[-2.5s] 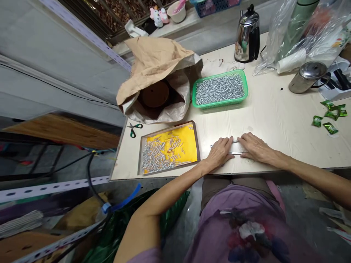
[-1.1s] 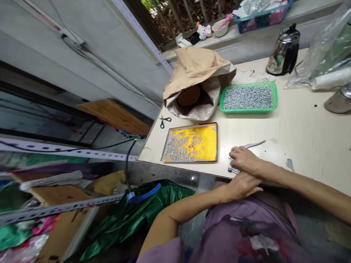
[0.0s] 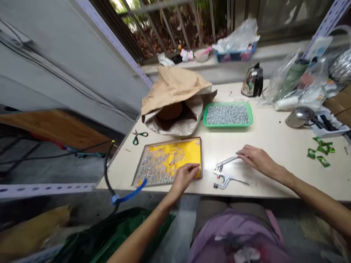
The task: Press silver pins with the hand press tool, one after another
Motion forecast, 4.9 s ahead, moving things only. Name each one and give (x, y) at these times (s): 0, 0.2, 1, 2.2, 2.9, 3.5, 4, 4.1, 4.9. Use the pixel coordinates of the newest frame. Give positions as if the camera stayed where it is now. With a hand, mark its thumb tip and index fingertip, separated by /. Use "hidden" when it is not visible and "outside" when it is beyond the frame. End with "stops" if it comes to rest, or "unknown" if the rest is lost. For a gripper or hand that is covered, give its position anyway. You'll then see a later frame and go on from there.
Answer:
silver hand press pliers: (227, 173) (228, 173) (228, 170) (228, 173) (237, 171) (237, 169) (226, 172) stops
silver pin: (199, 166) (218, 177) (219, 180) (219, 182) hidden hidden hidden hidden hidden
left hand: (198, 168)/(199, 168) (217, 177)/(216, 178) (222, 180)/(219, 184) (219, 180)/(216, 187) (238, 179)/(239, 165) (240, 175)/(240, 165) (254, 197)/(251, 179) (252, 204)/(251, 189) (185, 168)/(188, 171)
right hand: (240, 155)/(236, 155) (239, 181)/(239, 181) (244, 175)/(242, 181) (240, 175)/(240, 165) (244, 177)/(242, 166) (243, 174)/(240, 163) (232, 159)/(231, 161) (225, 173)/(226, 174) (248, 112)/(243, 113)

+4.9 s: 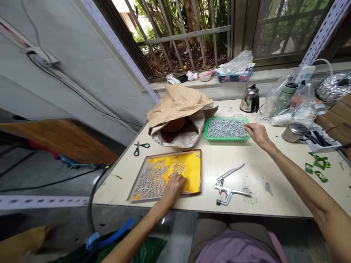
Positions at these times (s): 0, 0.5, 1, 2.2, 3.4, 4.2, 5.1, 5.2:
silver hand press pliers: (228, 187) (227, 186) (227, 186) (229, 188) (239, 187) (227, 184) (230, 186) (230, 186)
left hand: (185, 181)/(187, 185) (223, 192)/(219, 197) (223, 196)/(217, 201) (224, 193)/(223, 191) (241, 193)/(240, 187) (240, 218)/(245, 210) (176, 183)/(176, 186) (175, 183)/(175, 186)
right hand: (246, 127)/(241, 128) (241, 196)/(239, 196) (245, 194)/(242, 199) (242, 192)/(236, 182) (244, 193)/(243, 185) (217, 190)/(220, 193) (249, 135)/(245, 131) (248, 148)/(243, 144)

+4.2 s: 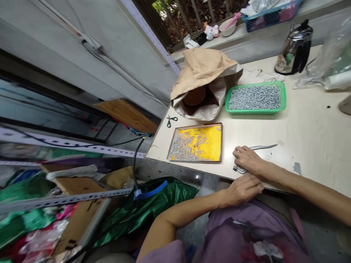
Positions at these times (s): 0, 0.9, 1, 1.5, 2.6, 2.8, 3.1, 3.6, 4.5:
silver hand press pliers: (247, 158) (249, 160) (249, 160) (247, 158) (246, 158) (247, 158) (246, 158) (247, 159) (258, 161)
silver pin: hidden hidden hidden (235, 158) (238, 166) (238, 166) (237, 167) (237, 165) hidden
left hand: (256, 188)/(263, 183) (199, 151)/(199, 153) (198, 151)/(199, 153) (232, 159)/(232, 160) (240, 169)/(236, 170) (239, 168)/(236, 171) (239, 169)/(237, 171) (238, 164)/(235, 165) (259, 163)/(256, 162)
right hand: (236, 161)/(239, 164) (283, 104)/(277, 99) (278, 120)/(272, 116) (261, 167)/(261, 171) (257, 171)/(256, 152) (258, 171)/(254, 144) (257, 168)/(254, 144) (259, 163)/(259, 157) (264, 161)/(263, 165)

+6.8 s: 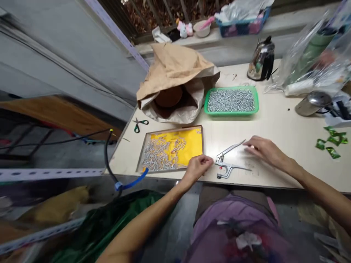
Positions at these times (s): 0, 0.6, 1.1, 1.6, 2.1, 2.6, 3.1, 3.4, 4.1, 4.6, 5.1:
silver hand press pliers: (228, 161) (227, 161) (228, 161) (226, 161) (226, 161) (232, 162) (237, 163) (237, 163) (225, 162) stops
silver pin: (213, 161) (220, 170) (220, 171) (219, 172) (219, 172) hidden hidden hidden hidden hidden hidden
left hand: (211, 161)/(210, 163) (220, 171)/(218, 175) (220, 173)/(217, 176) (221, 174)/(218, 177) (220, 174)/(218, 177) (232, 171)/(232, 164) (239, 169)/(239, 161) (239, 165)/(238, 162) (248, 186)/(249, 171) (194, 161)/(197, 159) (183, 149)/(185, 151)
right hand: (246, 146)/(243, 145) (243, 168)/(242, 173) (246, 169)/(242, 174) (239, 172)/(235, 147) (239, 169)/(234, 146) (241, 168)/(241, 160) (244, 166)/(243, 163) (244, 162)/(243, 163) (230, 153)/(228, 153) (213, 170)/(212, 173) (253, 99)/(250, 97)

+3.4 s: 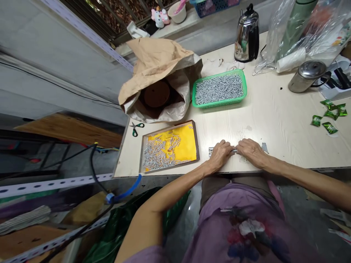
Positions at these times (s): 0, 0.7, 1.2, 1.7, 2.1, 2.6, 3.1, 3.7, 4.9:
silver hand press pliers: (234, 150) (222, 151) (221, 151) (222, 153) (222, 153) (223, 151) (226, 150) (226, 152) (229, 151)
left hand: (234, 152)/(233, 150) (243, 171)/(244, 156) (188, 154)/(192, 152) (179, 144)/(181, 146) (179, 142)/(180, 144) (181, 142)/(184, 144) (217, 160)/(215, 163) (220, 164)/(214, 167) (227, 160)/(226, 154)
right hand: (238, 149)/(238, 150) (223, 142)/(221, 142) (207, 160)/(207, 163) (236, 80)/(234, 79) (227, 136)/(225, 136) (226, 157)/(227, 160) (234, 154)/(232, 158) (230, 159)/(228, 151) (234, 155)/(227, 143)

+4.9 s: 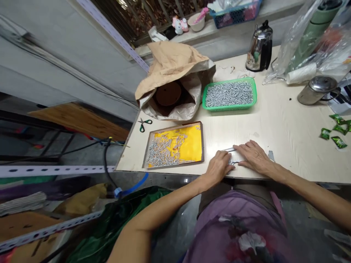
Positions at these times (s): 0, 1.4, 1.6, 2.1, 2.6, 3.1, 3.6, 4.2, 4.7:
silver hand press pliers: (233, 156) (244, 156) (239, 150) (233, 158) (233, 158) (234, 156) (234, 156) (233, 154) (232, 157)
silver pin: hidden hidden hidden hidden hidden hidden hidden (195, 143) (222, 163)
left hand: (232, 165)/(231, 158) (240, 161)/(238, 157) (235, 162)/(235, 144) (223, 167)/(219, 168) (212, 166)/(213, 169) (198, 101)/(200, 98) (183, 135)/(187, 135) (195, 146)/(197, 146) (222, 163)/(220, 166)
right hand: (239, 160)/(233, 147) (245, 158)/(243, 157) (244, 160)/(241, 147) (237, 165)/(234, 159) (242, 161)/(240, 163) (242, 161)/(239, 160) (240, 164)/(237, 160) (236, 163)/(234, 158) (238, 160)/(237, 162)

